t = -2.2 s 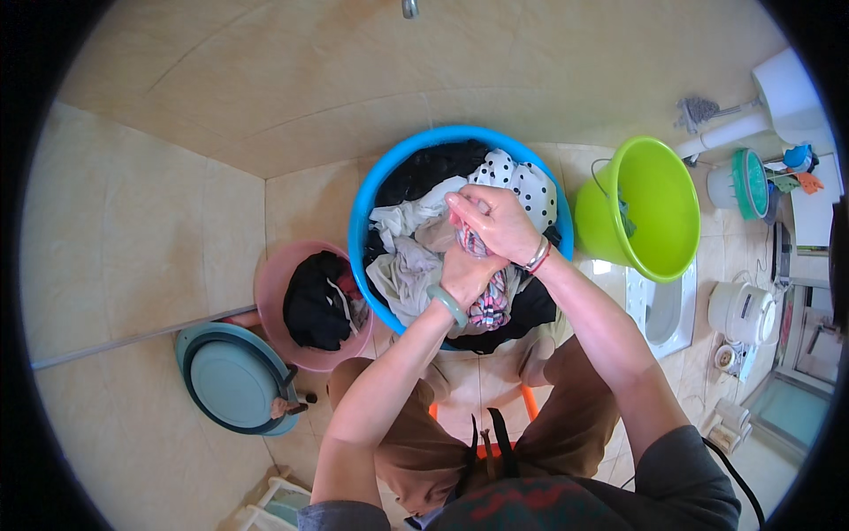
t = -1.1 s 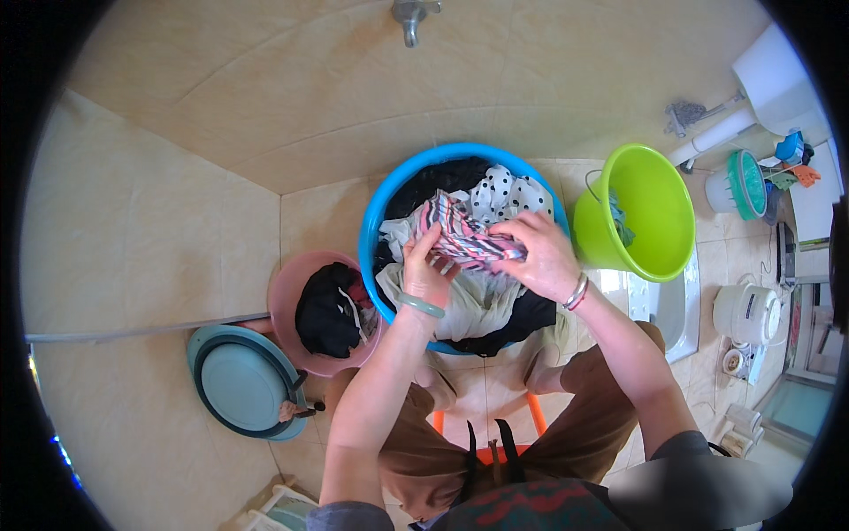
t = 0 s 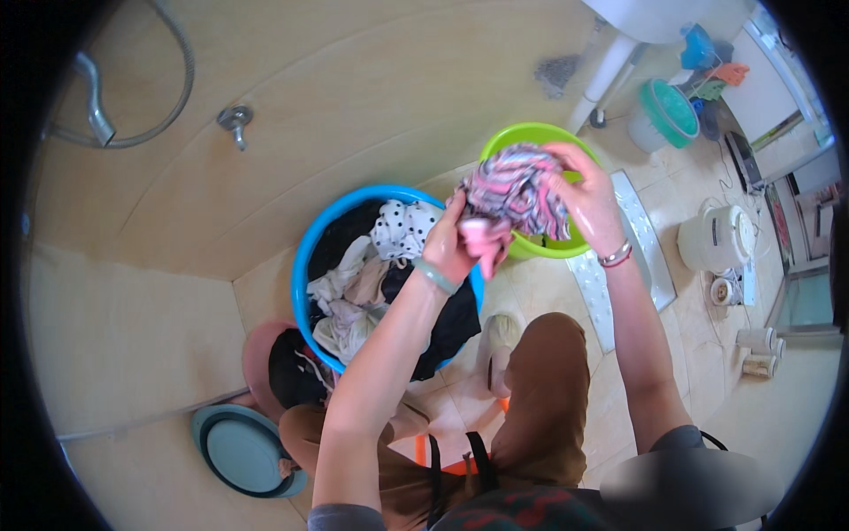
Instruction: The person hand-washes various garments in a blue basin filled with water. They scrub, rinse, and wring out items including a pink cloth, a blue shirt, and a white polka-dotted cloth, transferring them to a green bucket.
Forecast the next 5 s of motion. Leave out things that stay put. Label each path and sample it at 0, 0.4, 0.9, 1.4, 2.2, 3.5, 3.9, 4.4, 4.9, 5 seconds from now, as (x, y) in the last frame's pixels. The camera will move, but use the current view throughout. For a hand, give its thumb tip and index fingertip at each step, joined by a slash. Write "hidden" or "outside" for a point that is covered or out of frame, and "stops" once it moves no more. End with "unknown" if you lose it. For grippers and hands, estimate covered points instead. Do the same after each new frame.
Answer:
pink striped garment: (512, 195) (549, 187) (528, 195) stops
small beige garment: (369, 280) (369, 280) (377, 277) (331, 248) (391, 282) (364, 272) (366, 277) (344, 290) (371, 264) (373, 275)
left hand: (457, 191)/(493, 196) (488, 165)/(512, 172) (373, 290)/(362, 284) (295, 235)/(296, 237) (377, 290)/(375, 278) (345, 282)/(349, 279) (347, 282)/(349, 277) (339, 277)/(351, 265) (349, 277)/(348, 272) (366, 280)/(357, 275)
right hand: (545, 179)/(542, 155) (569, 174)/(567, 162) (421, 250)/(418, 247) (360, 268)/(358, 247) (396, 273)/(400, 270) (379, 263)/(381, 254) (377, 271)/(374, 266) (332, 319)/(335, 313) (378, 264)/(385, 248) (385, 272)/(389, 256)

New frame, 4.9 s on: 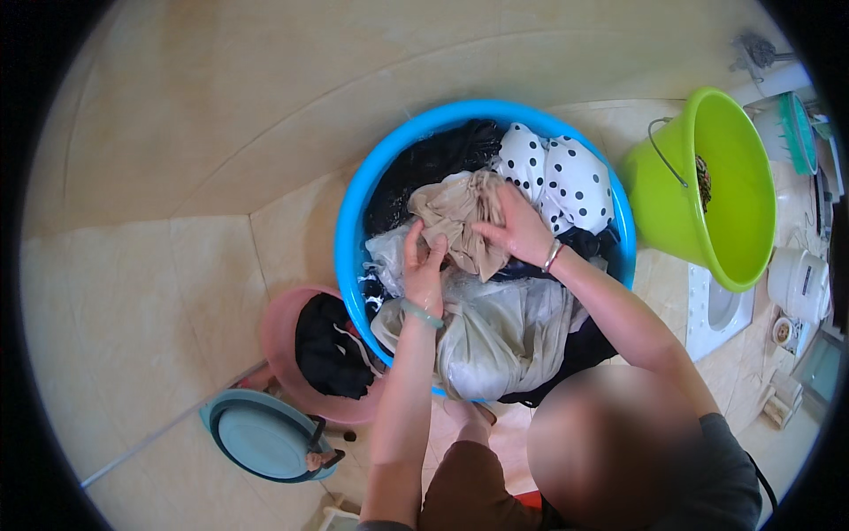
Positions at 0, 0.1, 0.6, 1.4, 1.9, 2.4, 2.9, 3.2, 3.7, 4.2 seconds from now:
small beige garment: (462, 218) (456, 230) (438, 272) (451, 228) (453, 254) (459, 252) (469, 260) (524, 290) (535, 290) (523, 281)
left hand: (427, 236)/(422, 224) (447, 239)/(431, 226) (397, 236)/(424, 222) (421, 235)/(417, 223) (407, 251)/(429, 224) (428, 266)/(486, 235) (466, 262)/(485, 262) (507, 276)/(556, 275) (553, 296)/(556, 290) (538, 297)/(536, 282)
right hand: (475, 221)/(486, 197) (476, 228)/(483, 205) (421, 351)/(428, 339) (474, 224)/(477, 203) (460, 279)/(461, 255) (472, 296)/(467, 284) (517, 279)/(510, 212) (532, 254)/(500, 251) (488, 229)/(479, 257) (486, 218)/(501, 260)

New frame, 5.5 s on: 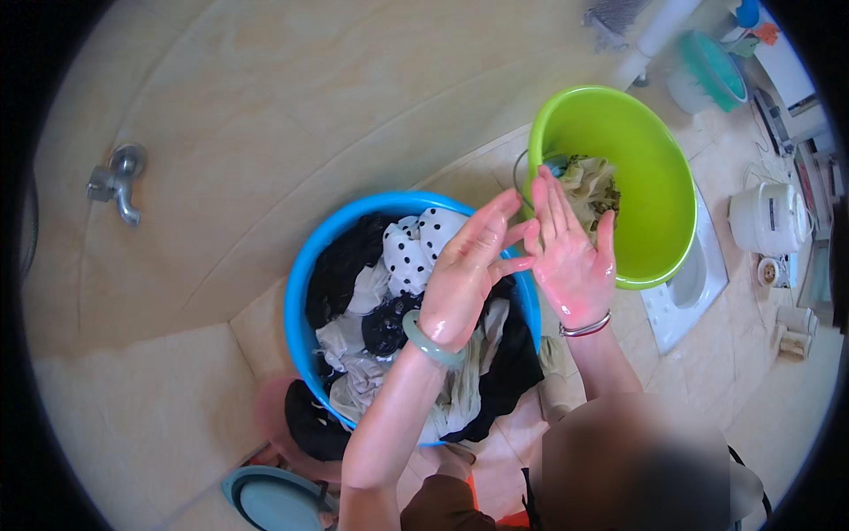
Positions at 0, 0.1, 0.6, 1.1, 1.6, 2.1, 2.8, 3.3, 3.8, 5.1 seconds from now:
white garment with yellow trim: (353, 316) (353, 316) (355, 321) (288, 354) (375, 281) (392, 296) (367, 328) (360, 329) (374, 304) (373, 331)
left hand: (498, 219)/(513, 199) (482, 247)/(492, 233) (346, 342)/(338, 334) (191, 418)/(192, 387) (303, 350)/(299, 339) (359, 313)/(362, 298) (327, 321)/(353, 296) (341, 335)/(353, 317) (343, 335)/(340, 320) (328, 341)/(339, 329)
right hand: (616, 209)/(556, 174) (594, 215)/(538, 185) (390, 295)/(384, 291) (366, 328)/(353, 264) (397, 283)/(394, 240) (399, 292)/(382, 272) (344, 423)/(313, 403) (350, 347)/(353, 337) (384, 303)/(376, 277) (372, 336)/(371, 328)

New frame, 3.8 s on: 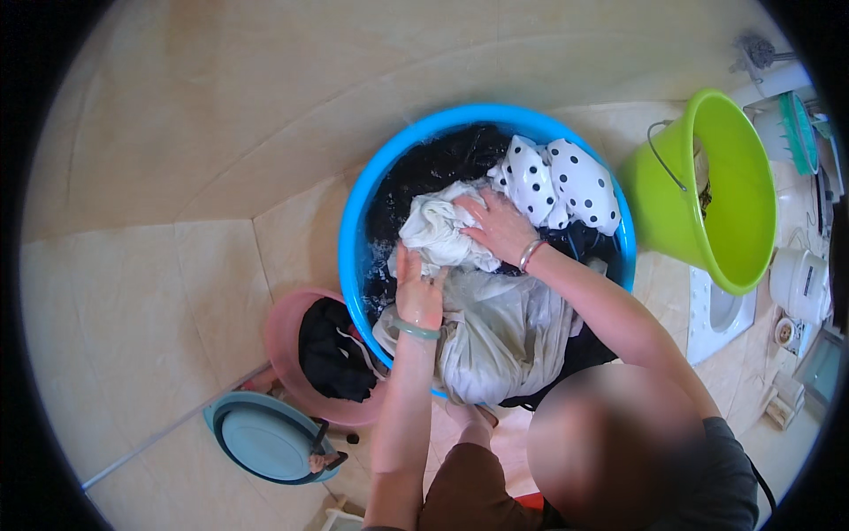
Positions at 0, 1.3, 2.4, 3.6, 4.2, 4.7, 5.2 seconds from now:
white garment with yellow trim: (446, 228) (475, 257) (512, 251) (472, 260) (487, 270) (488, 269) (467, 266)
left hand: (409, 254)/(405, 235) (412, 255)/(427, 245) (444, 258)/(430, 237) (396, 227)/(431, 194) (410, 239)/(422, 225) (419, 236)/(414, 223) (397, 228)/(417, 203)
right hand: (466, 229)/(464, 198) (477, 262)/(478, 252) (524, 181)/(505, 194) (432, 329)/(403, 320) (465, 194)/(477, 189) (471, 224)/(458, 201) (434, 347)/(416, 337)

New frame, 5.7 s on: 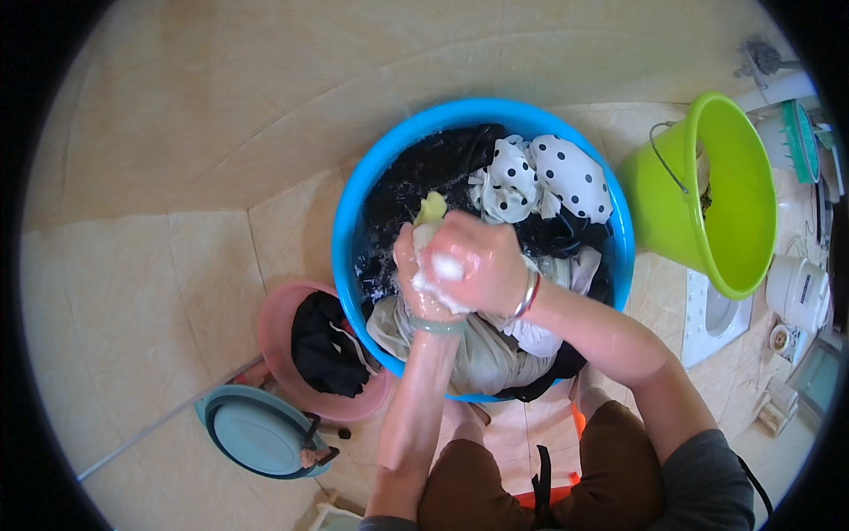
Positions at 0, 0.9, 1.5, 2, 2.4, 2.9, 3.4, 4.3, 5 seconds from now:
white garment with yellow trim: (448, 269) (473, 263) (509, 133) (446, 208) (462, 218) (495, 220) (456, 247) (483, 257) (504, 259)
left hand: (408, 231)/(438, 214) (447, 281)/(418, 247) (438, 253)/(397, 188) (476, 260)/(451, 212) (472, 249)/(458, 213) (470, 250)/(470, 227) (408, 148)/(489, 142) (468, 269)/(533, 227) (563, 262)/(562, 234)
right hand: (435, 246)/(446, 237) (480, 289)/(482, 224) (755, 128)/(627, 16) (471, 239)/(456, 199) (478, 232)/(469, 203) (498, 224)/(479, 208) (527, 247)/(521, 183) (556, 151)/(429, 110) (466, 176)/(433, 166)

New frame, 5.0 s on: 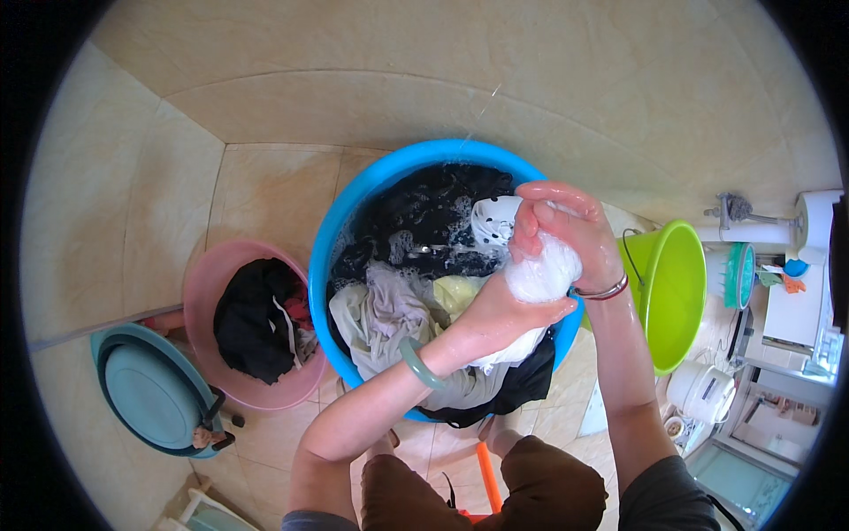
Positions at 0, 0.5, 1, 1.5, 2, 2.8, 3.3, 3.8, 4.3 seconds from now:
white garment with yellow trim: (532, 285) (518, 284) (546, 253) (501, 310) (523, 335) (499, 288) (456, 343) (481, 373) (480, 374)
left hand: (571, 301)/(566, 282) (534, 287)/(516, 270) (520, 306)/(486, 261) (478, 253)/(497, 254) (522, 316)/(558, 317) (523, 333)/(520, 325) (462, 272)/(469, 253) (512, 322)/(523, 318) (503, 310)/(516, 312)
right hand: (544, 212)/(517, 192) (532, 193)/(509, 187) (645, 178)/(628, 142) (610, 306)/(570, 301) (535, 233)/(478, 222) (488, 267)/(493, 238) (470, 311)/(486, 282) (535, 239)/(494, 238) (521, 300)/(509, 245)

